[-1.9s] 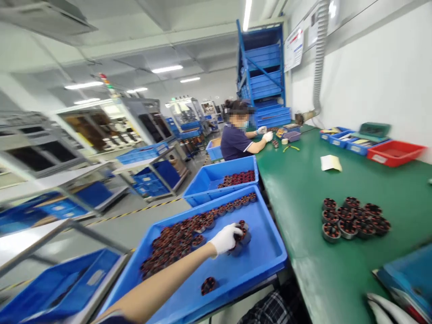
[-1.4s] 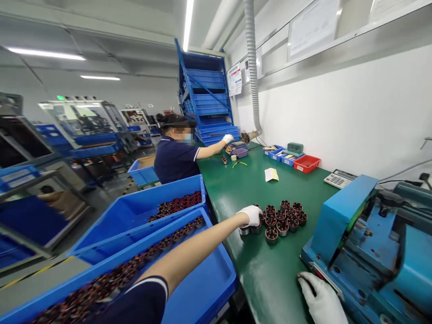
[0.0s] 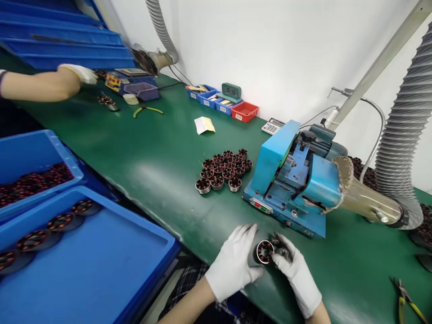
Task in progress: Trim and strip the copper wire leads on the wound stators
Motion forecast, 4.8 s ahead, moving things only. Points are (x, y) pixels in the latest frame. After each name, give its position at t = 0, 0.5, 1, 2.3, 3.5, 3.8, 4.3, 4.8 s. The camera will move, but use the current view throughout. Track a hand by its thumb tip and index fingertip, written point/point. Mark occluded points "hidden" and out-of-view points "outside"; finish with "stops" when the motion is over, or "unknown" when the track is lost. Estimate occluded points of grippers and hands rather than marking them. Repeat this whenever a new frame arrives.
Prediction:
left hand: (258, 267)/(259, 224) (269, 272)/(270, 237) (272, 280)/(270, 240) (267, 268)/(269, 249) (270, 278)/(268, 251) (269, 278)/(268, 252) (267, 276)/(266, 247) (294, 321)/(296, 248)
right hand: (272, 252)/(272, 235) (296, 234)/(294, 234) (292, 233)/(289, 234) (267, 263)/(264, 266) (270, 269)/(268, 267) (275, 254)/(273, 260) (270, 264)/(266, 270) (268, 268)/(261, 255)

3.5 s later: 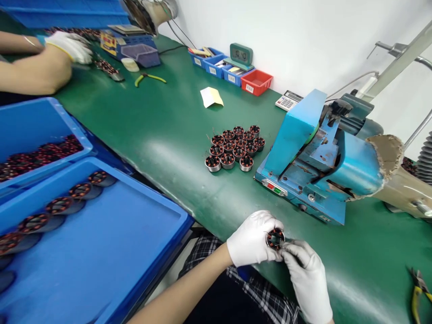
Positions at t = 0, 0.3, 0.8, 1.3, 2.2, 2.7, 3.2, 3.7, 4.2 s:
copper-wound stator: (275, 238) (274, 238) (272, 237) (276, 239) (282, 244) (282, 244) (274, 241) (286, 248) (284, 258)
left hand: (283, 260)/(282, 234) (282, 259)/(282, 235) (280, 257)/(280, 230) (313, 307)/(318, 237) (280, 250)/(283, 248) (280, 248)/(283, 248) (280, 256)/(288, 231) (298, 269)/(297, 243) (294, 284)/(305, 291)
right hand: (284, 251)/(281, 249) (289, 237)/(286, 242) (283, 246)/(279, 251) (281, 249)/(274, 237) (295, 248)/(293, 244) (301, 256)/(303, 249) (289, 249)/(281, 246) (306, 252)/(298, 256) (306, 256)/(297, 260)

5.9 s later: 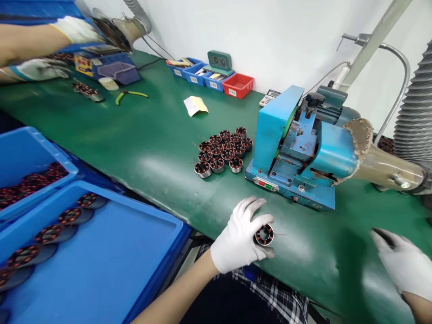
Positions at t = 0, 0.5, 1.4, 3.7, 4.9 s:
copper-wound stator: (264, 235) (278, 235) (276, 242) hidden hidden
copper-wound stator: (203, 169) (203, 169) (203, 169) (203, 169) (244, 210)
yellow-handled cutting pliers: (398, 251) (386, 245) (294, 256) (401, 246) (401, 246)
left hand: (274, 253)/(271, 221) (277, 237)/(279, 238) (276, 237)/(278, 240) unknown
right hand: (371, 232)/(368, 231) (370, 250)/(377, 244) (288, 259)/(285, 257) (354, 181)/(360, 181) (293, 218)/(294, 208)

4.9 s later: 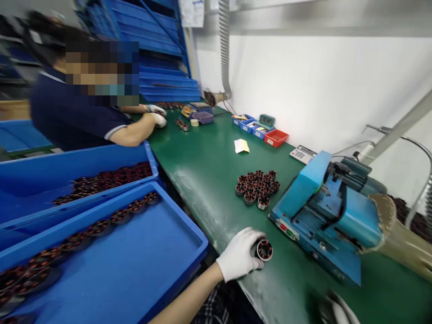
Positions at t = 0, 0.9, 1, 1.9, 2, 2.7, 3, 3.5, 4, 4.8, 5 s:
copper-wound stator: (263, 250) (289, 295) (289, 293) (288, 297) (288, 297) (289, 293) stops
left hand: (261, 264)/(266, 237) (294, 316)/(300, 267) (293, 317)/(299, 267) outside/(287, 296) outside/(289, 293) (299, 321)/(297, 276) (295, 322)/(299, 269) (294, 323)/(299, 264) (295, 317)/(295, 284) (290, 319)/(286, 304) (267, 300)/(266, 298)
right hand: (311, 281)/(312, 268) (305, 291)/(305, 277) (295, 288)/(296, 282) (293, 282)/(290, 285) (296, 286)/(294, 296) (305, 296)/(300, 301) (313, 288)/(311, 290) (302, 286)/(300, 293) (302, 294)/(300, 302) (302, 306)/(299, 311) (305, 312)/(302, 320)

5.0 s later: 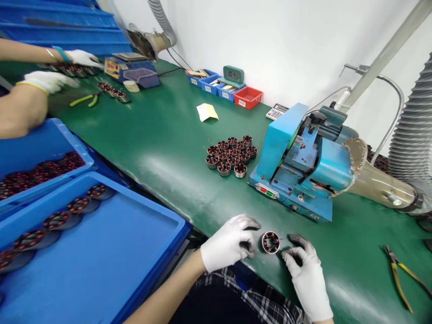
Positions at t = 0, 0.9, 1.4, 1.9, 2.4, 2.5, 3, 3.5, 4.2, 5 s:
copper-wound stator: (271, 242) (267, 244) (271, 245) (273, 247) (273, 249) (273, 248) (273, 249) (266, 243) (271, 267) (273, 268)
left hand: (252, 253)/(250, 253) (280, 269)/(281, 227) (267, 248)/(280, 234) (271, 250)/(275, 249) (272, 248)/(274, 251) (273, 249)/(274, 251) (271, 251)/(277, 248) (272, 270)/(274, 236) (277, 291)/(291, 282) (273, 277)/(293, 267)
right hand: (286, 252)/(284, 258) (291, 258)/(284, 246) (278, 249)/(271, 247) (300, 236)/(296, 245) (305, 246)/(305, 248) (300, 252)/(300, 253) (281, 253)/(274, 251) (284, 246)/(275, 242) (292, 256)/(286, 258) (290, 256)/(286, 264)

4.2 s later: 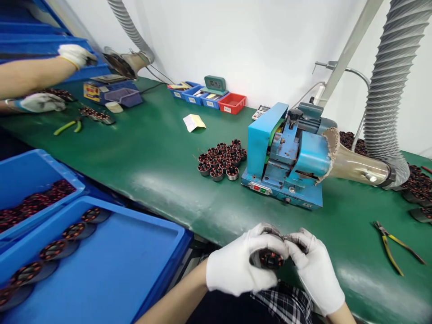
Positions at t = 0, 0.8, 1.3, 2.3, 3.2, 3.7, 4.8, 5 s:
copper-wound stator: (269, 255) (271, 255) (264, 241) (279, 248) (273, 234) (302, 242) hidden hidden
yellow-handled cutting pliers: (387, 238) (387, 238) (387, 238) hidden (301, 266) (413, 270) (406, 258) hidden
left hand: (274, 272)/(285, 261) (270, 262)/(286, 249) (267, 253)/(271, 234) (274, 253)/(279, 253) (273, 237)/(276, 231) (301, 252)/(307, 237) unknown
right hand: (286, 241)/(281, 244) (284, 241)/(283, 249) (273, 238)/(273, 247) unknown

